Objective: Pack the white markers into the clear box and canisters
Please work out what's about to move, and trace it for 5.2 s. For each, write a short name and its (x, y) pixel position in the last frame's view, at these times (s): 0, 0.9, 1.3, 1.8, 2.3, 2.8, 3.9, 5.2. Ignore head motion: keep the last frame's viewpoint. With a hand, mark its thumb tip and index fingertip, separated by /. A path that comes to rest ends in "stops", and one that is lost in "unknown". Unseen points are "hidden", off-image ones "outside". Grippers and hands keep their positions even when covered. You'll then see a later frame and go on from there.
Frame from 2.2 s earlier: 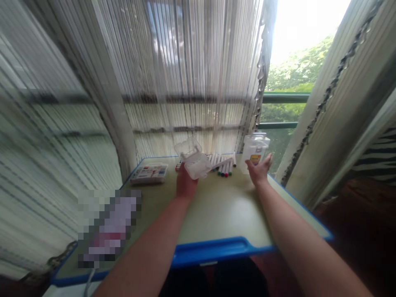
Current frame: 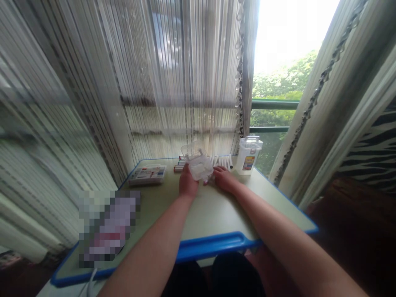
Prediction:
white marker with pink-purple end: (209, 177) (227, 171) (210, 172) (203, 173) (200, 176) stops
right hand: (216, 178)/(207, 174) (219, 172)/(222, 166) (207, 175)/(207, 170) (204, 177)/(201, 172) (202, 182)/(202, 176) (202, 180)/(199, 174) (218, 179)/(215, 174) (237, 177)/(234, 170)

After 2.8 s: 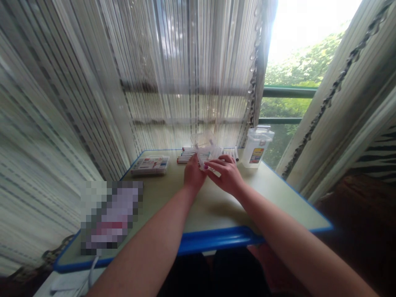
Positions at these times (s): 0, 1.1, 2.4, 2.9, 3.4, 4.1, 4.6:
white marker with dark green end: hidden (227, 164) (226, 163) (208, 166) stops
right hand: (207, 171)/(204, 164) (223, 171)/(220, 166) (246, 167)/(243, 160) (207, 171)/(204, 157) (209, 170)/(208, 165) (232, 158)/(228, 154) (226, 169)/(226, 167)

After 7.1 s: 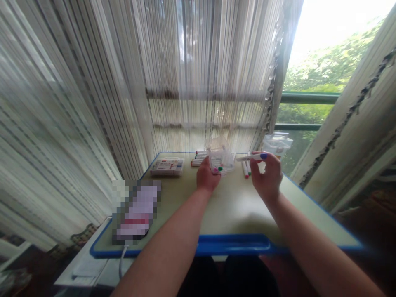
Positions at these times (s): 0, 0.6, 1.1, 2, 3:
white marker with blue end: (251, 158) (232, 165) (226, 168) (225, 171) (224, 172)
right hand: (250, 163)/(258, 154) (235, 172)/(241, 162) (229, 172)/(226, 164) (225, 176)/(223, 170) (228, 176)/(222, 170)

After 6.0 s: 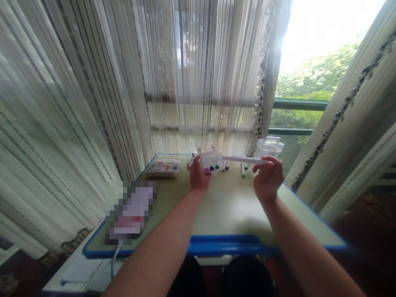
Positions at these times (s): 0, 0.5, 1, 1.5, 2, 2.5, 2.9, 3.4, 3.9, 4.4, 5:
clear plastic box with hinged lid: (211, 159) (209, 159) (211, 159) (217, 163) (218, 163) stops
white marker with pink-purple end: (207, 168) (206, 168) (208, 168) (213, 171) stops
white marker with dark green end: (217, 167) (214, 167) (216, 167) (221, 171) (222, 171) (221, 171) (222, 171) stops
white marker with blue end: (212, 167) (210, 168) (211, 167) (217, 171) (217, 171) (216, 171) (217, 171) stops
white marker with red end: (245, 160) (240, 167) (241, 165) (226, 171) (227, 171) (227, 170) (227, 172) stops
left hand: (207, 169)/(202, 156) (206, 170)/(202, 157) (207, 170)/(203, 157) (212, 172)/(208, 158) (212, 172)/(207, 158) (211, 171)/(207, 158) (212, 171)/(208, 158) (211, 172)/(208, 158) stops
right hand: (270, 162)/(262, 159) (266, 164)/(258, 161) (266, 165)/(258, 160) (225, 176)/(223, 171) (228, 174)/(226, 172) (229, 176)/(225, 171) (227, 174)/(226, 172) (226, 174)/(226, 171) (225, 175)/(223, 172) (225, 176)/(221, 173) (222, 177)/(220, 173)

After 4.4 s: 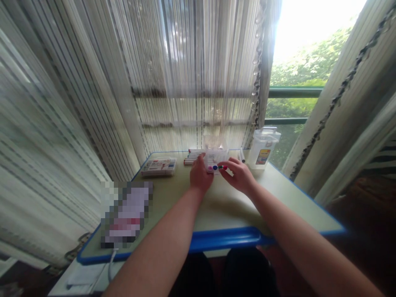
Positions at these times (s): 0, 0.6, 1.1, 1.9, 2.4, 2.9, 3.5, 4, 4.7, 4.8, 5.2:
clear plastic box with hinged lid: (217, 158) (217, 158) (216, 158) (219, 158) (218, 157) (218, 157) (211, 158) (208, 157) (217, 163) stops
white marker with dark green end: (220, 167) (220, 168) (221, 167) (222, 169) (222, 170) (222, 170) (215, 164) (212, 161) (220, 169) stops
white marker with blue end: (215, 167) (215, 168) (216, 168) (219, 170) (218, 169) (218, 169) (210, 165) (208, 163) (215, 169) stops
white marker with red end: (225, 167) (225, 168) (225, 168) hidden hidden hidden (220, 162) (218, 159) (226, 169) stops
white marker with light green end: hidden hidden hidden hidden hidden hidden (240, 161) (238, 161) (238, 162) (233, 167) (229, 167)
right hand: (222, 170)/(218, 167) (218, 172)/(216, 168) (218, 172)/(217, 168) (215, 173)/(214, 168) (216, 172)/(213, 167) (215, 172)/(213, 169) (236, 168)/(237, 168) (242, 162)/(240, 161) (255, 168)/(254, 165) (243, 170)/(242, 167) (230, 173)/(229, 167)

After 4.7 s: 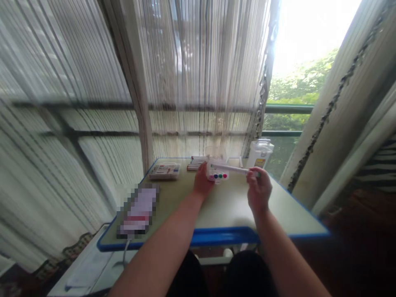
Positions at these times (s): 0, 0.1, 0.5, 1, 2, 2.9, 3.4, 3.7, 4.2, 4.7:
white marker with light green end: (235, 169) (231, 173) (228, 173) (226, 173) (223, 175) (225, 175) (224, 176) stops
right hand: (250, 174)/(249, 172) (239, 176)/(239, 174) (228, 178)/(228, 173) (227, 179)/(226, 173) (226, 180)/(223, 174) (226, 180)/(223, 178) (227, 179)/(224, 177) (224, 182)/(223, 176) (223, 183)/(219, 178) (233, 177)/(230, 171)

